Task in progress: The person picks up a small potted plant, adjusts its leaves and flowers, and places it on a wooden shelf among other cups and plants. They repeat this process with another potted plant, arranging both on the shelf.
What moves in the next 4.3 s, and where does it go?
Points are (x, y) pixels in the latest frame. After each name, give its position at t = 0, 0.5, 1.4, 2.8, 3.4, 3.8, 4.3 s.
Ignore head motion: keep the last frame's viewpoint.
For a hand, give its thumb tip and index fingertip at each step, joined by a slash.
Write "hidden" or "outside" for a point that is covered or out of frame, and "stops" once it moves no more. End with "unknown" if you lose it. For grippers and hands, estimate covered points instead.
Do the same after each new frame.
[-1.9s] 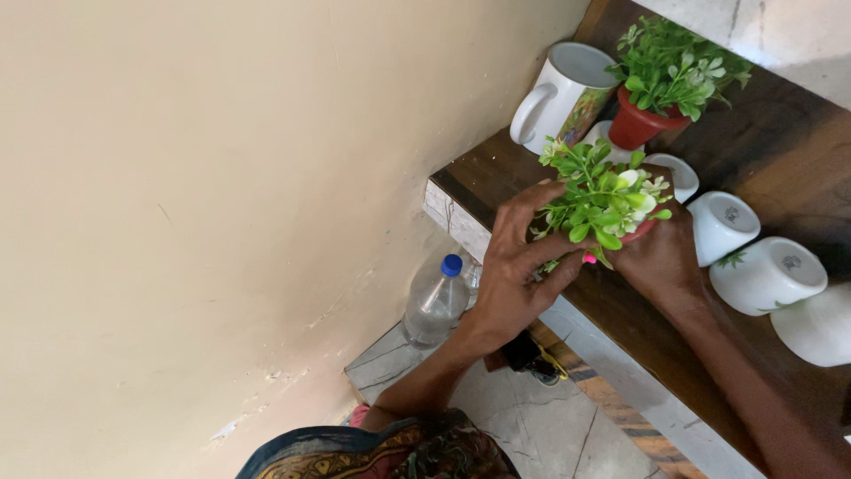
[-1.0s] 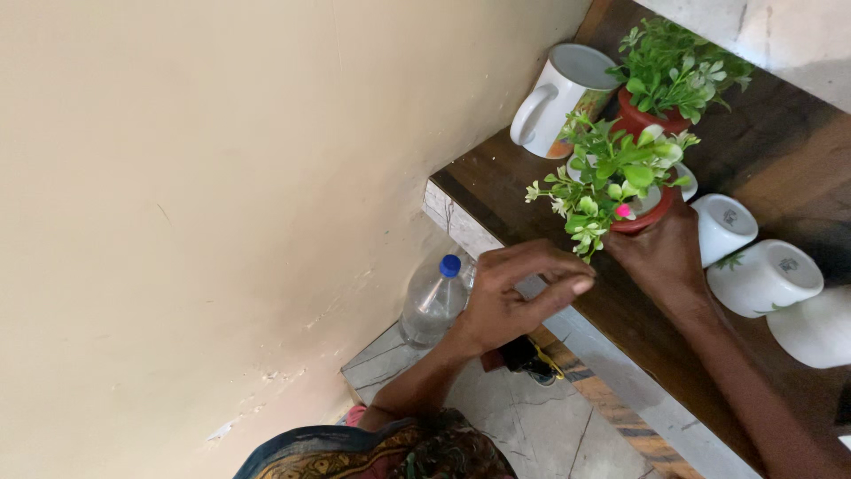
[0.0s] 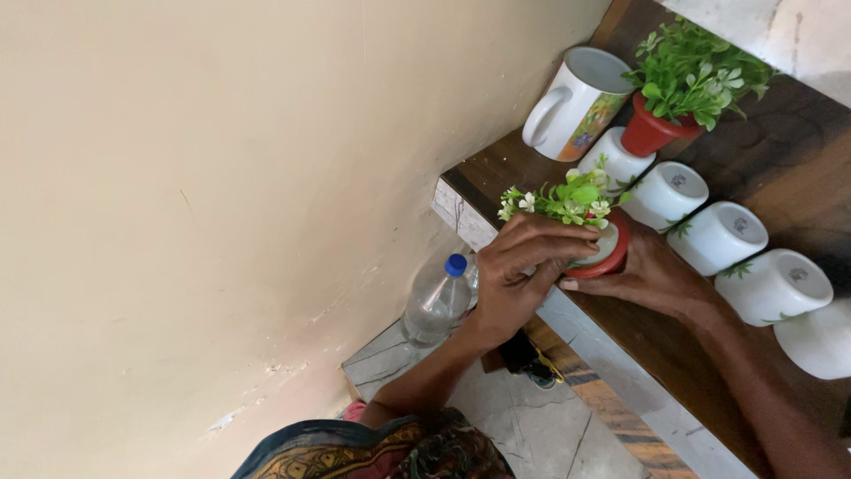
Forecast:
small red potted plant with white flowers and pink bud: (582, 222) (606, 205) (605, 221) (583, 222) (651, 190) (621, 245) (610, 243)
left hand: (576, 255)/(589, 246) (574, 258)/(578, 243) (563, 240)/(563, 227) (567, 231)/(554, 212) (589, 248)/(561, 184) (612, 289)/(593, 229) (598, 275)/(561, 201)
right hand: (572, 291)/(581, 233) (586, 261)/(593, 211) (599, 282)/(595, 227) (570, 281)/(589, 219) (611, 243)/(624, 212) (606, 269)/(614, 231) (599, 272)/(594, 232)

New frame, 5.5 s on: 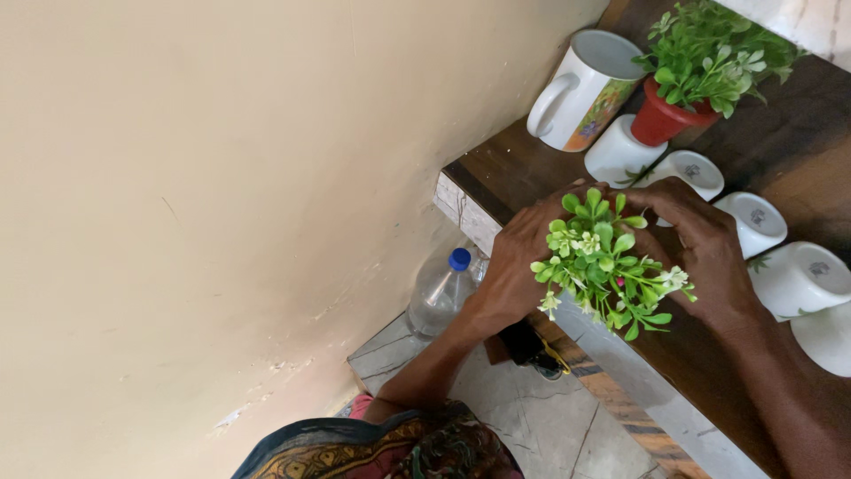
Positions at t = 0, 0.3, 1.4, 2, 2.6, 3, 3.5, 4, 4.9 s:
small red potted plant with white flowers and pink bud: (601, 262) (602, 265) (618, 217) (651, 229) (659, 237) (655, 249) (719, 300) (746, 295) (740, 295)
left hand: (572, 258)/(579, 196) (574, 263)/(583, 199) (627, 271)/(580, 198) (637, 291)/(617, 216) (646, 291)/(641, 229) (644, 302)/(629, 238) (674, 344)/(666, 272) (725, 300)/(744, 277) (707, 292)/(724, 269)
right hand: (629, 237)/(624, 194) (628, 237)/(622, 196) (676, 210)/(667, 212) (676, 227)/(679, 216) (667, 235)/(675, 215) (660, 323)/(691, 298) (662, 329)/(709, 302) (677, 318)/(721, 306) (665, 312)/(733, 310)

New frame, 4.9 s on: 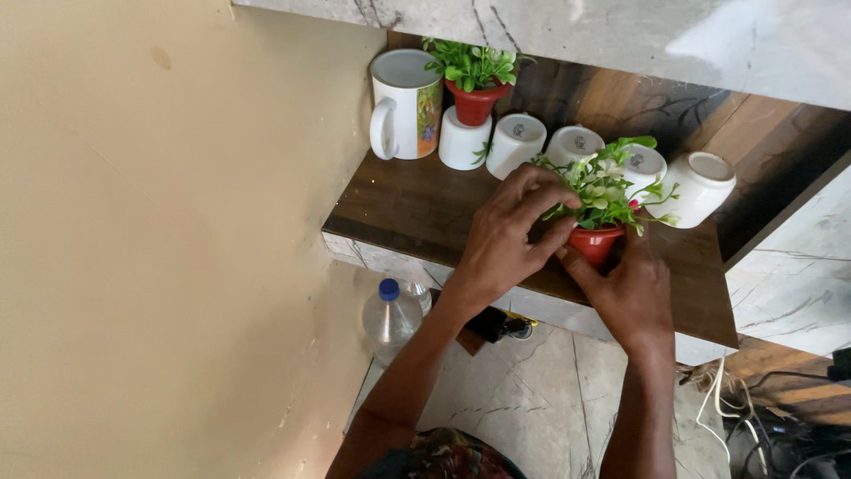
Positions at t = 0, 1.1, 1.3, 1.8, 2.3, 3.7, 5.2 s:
small red potted plant with white flowers and pink bud: (600, 209) (595, 213) (587, 212) (578, 215) (583, 217) (588, 203) (619, 207)
left hand: (572, 222)/(571, 199) (597, 235)/(577, 210) (580, 225)/(565, 215) (560, 212)/(558, 197) (550, 200)/(544, 187) (543, 208)/(540, 184) (596, 252)/(590, 197)
right hand: (559, 249)/(609, 218) (571, 252)/(615, 201) (563, 256)/(602, 216) (556, 258)/(604, 209) (559, 256)/(609, 213) (569, 246)/(588, 228) (637, 234)/(647, 223)

